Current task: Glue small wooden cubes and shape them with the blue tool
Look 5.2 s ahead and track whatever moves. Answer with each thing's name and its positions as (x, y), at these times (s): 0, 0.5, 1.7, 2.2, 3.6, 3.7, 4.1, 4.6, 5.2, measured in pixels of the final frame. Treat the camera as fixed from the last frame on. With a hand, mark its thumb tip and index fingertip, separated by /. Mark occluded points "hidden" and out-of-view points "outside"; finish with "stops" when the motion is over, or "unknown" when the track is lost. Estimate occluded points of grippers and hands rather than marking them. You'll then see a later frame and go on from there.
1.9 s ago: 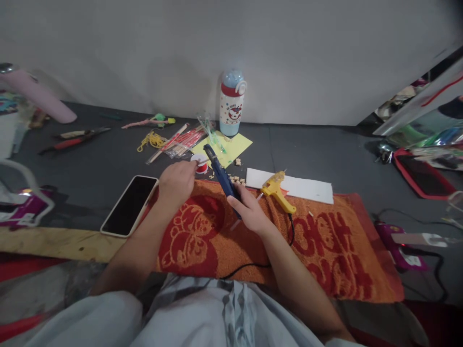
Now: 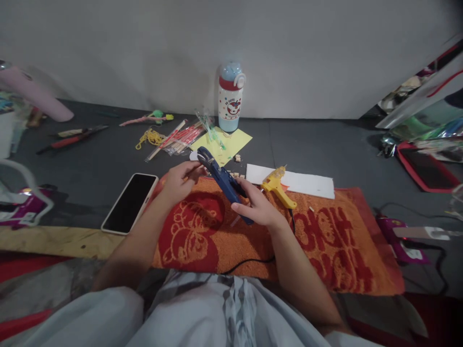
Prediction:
left hand: (203, 169)/(205, 171) (200, 175)/(202, 162) (198, 169)/(202, 168) (194, 168)/(198, 165) (193, 169)/(202, 165) (193, 170)/(202, 165) (194, 170)/(203, 166) (193, 169)/(202, 165) (197, 169)/(203, 171)
right hand: (230, 205)/(228, 179) (228, 213)/(219, 185) (226, 202)/(227, 181) stops

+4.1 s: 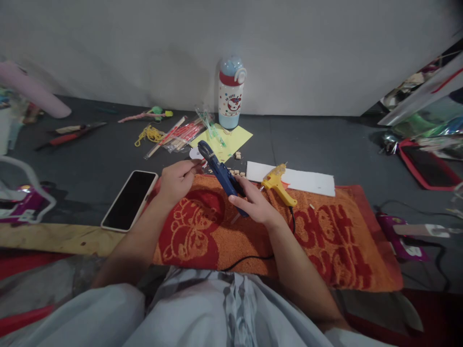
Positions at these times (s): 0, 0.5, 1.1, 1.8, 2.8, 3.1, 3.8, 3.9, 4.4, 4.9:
blue-handled cutting pliers: (222, 175) (221, 174) (221, 176) (229, 168) (219, 170) (218, 170) (226, 166) (224, 167) stops
thin wooden stick: (198, 164) (197, 164) (196, 164) (189, 160) (175, 164) (175, 165) (189, 159) (193, 159) (200, 159) (200, 162)
left hand: (193, 167)/(203, 163) (193, 166)/(202, 162) (197, 166)/(203, 168) (207, 171)/(206, 170) (230, 187)/(232, 179) (229, 186)/(230, 179) (205, 172)/(208, 172) (199, 167)/(199, 161) (197, 165)/(199, 165) (201, 165)/(203, 167)
right hand: (228, 197)/(227, 177) (228, 195)/(227, 179) (227, 197)/(226, 178) (230, 188)/(228, 175) (223, 195)/(218, 174) (223, 194)/(218, 175) (227, 187)/(227, 174) stops

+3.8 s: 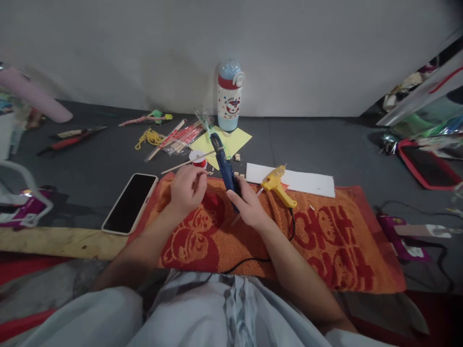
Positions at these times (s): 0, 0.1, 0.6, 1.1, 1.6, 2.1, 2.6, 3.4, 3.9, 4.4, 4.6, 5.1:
blue-handled cutting pliers: (225, 169) (223, 169) (221, 171) (222, 172) (223, 173) (220, 181) (219, 184) (221, 179) stops
thin wooden stick: (188, 162) (192, 162) (199, 161) (200, 164) (199, 165) (198, 167) (195, 171) (196, 166) stops
left hand: (205, 174)/(207, 174) (198, 169)/(199, 164) (197, 167)/(199, 168) (200, 168)/(203, 170) (199, 167)/(201, 168) (195, 169)/(201, 167) (197, 172)/(199, 177) (196, 165)/(199, 175) (190, 169)/(198, 164) (190, 168)/(198, 164) (191, 168)/(200, 166) (195, 168)/(199, 175)
right hand: (226, 190)/(226, 177) (226, 191)/(226, 177) (224, 192)/(224, 178) (224, 192)/(225, 178) (225, 193)/(224, 179) (224, 203)/(221, 181) (227, 212)/(220, 181) (226, 204)/(227, 178) (226, 199)/(226, 179) stops

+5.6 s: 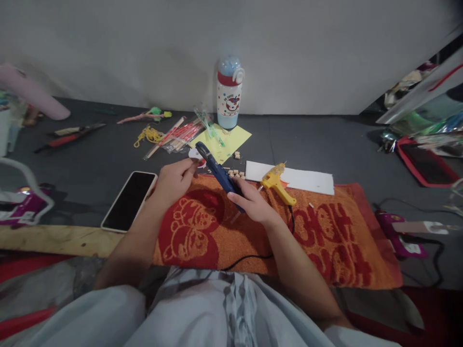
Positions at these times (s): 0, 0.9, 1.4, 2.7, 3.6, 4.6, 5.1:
thin wooden stick: (197, 162) (173, 163) (174, 162) (171, 174) (191, 165) stops
left hand: (195, 165)/(198, 169) (226, 184)/(226, 173) (226, 184)/(224, 173) (188, 167)/(193, 165) (194, 165)/(198, 169) (200, 162)/(201, 169) (193, 165)/(197, 170)
right hand: (226, 192)/(224, 182) (222, 191)/(215, 179) (221, 190)/(216, 178) (217, 198)/(212, 188) (220, 198)/(219, 180) (217, 200)/(214, 181) (216, 201)/(217, 182)

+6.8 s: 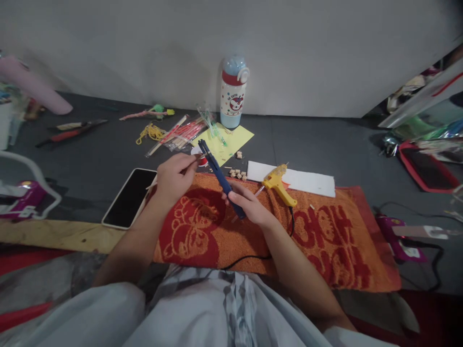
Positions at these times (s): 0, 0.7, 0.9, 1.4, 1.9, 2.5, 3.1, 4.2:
blue-handled cutting pliers: (221, 176) (221, 178) (222, 178) (222, 177) (232, 172) stops
thin wooden stick: (178, 172) (176, 172) (178, 172) (180, 173) (175, 174) (171, 171) (172, 173) (167, 171)
left hand: (196, 162)/(201, 160) (199, 161)/(202, 161) (200, 160)/(203, 161) (201, 160)/(203, 161) (192, 158)/(196, 158) (204, 162)/(191, 170) (201, 164)/(193, 171) (193, 165)/(190, 165)
right hand: (227, 193)/(218, 186) (230, 192)/(221, 195) (230, 191)/(221, 193) (232, 189)/(223, 196) (239, 180)/(228, 189) stops

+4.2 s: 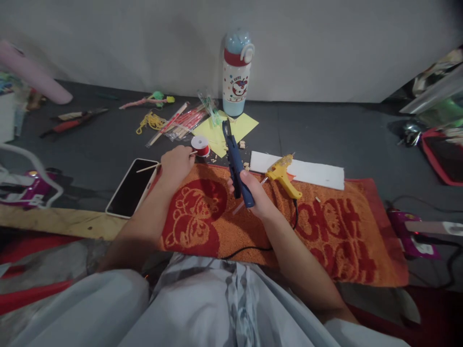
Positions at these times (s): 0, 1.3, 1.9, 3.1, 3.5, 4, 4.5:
left hand: (194, 155)/(191, 156) (187, 156)/(188, 155) (193, 158)/(191, 159) (197, 159)/(201, 156) (198, 159)/(201, 156) (197, 159)/(199, 157) (195, 158)/(194, 157)

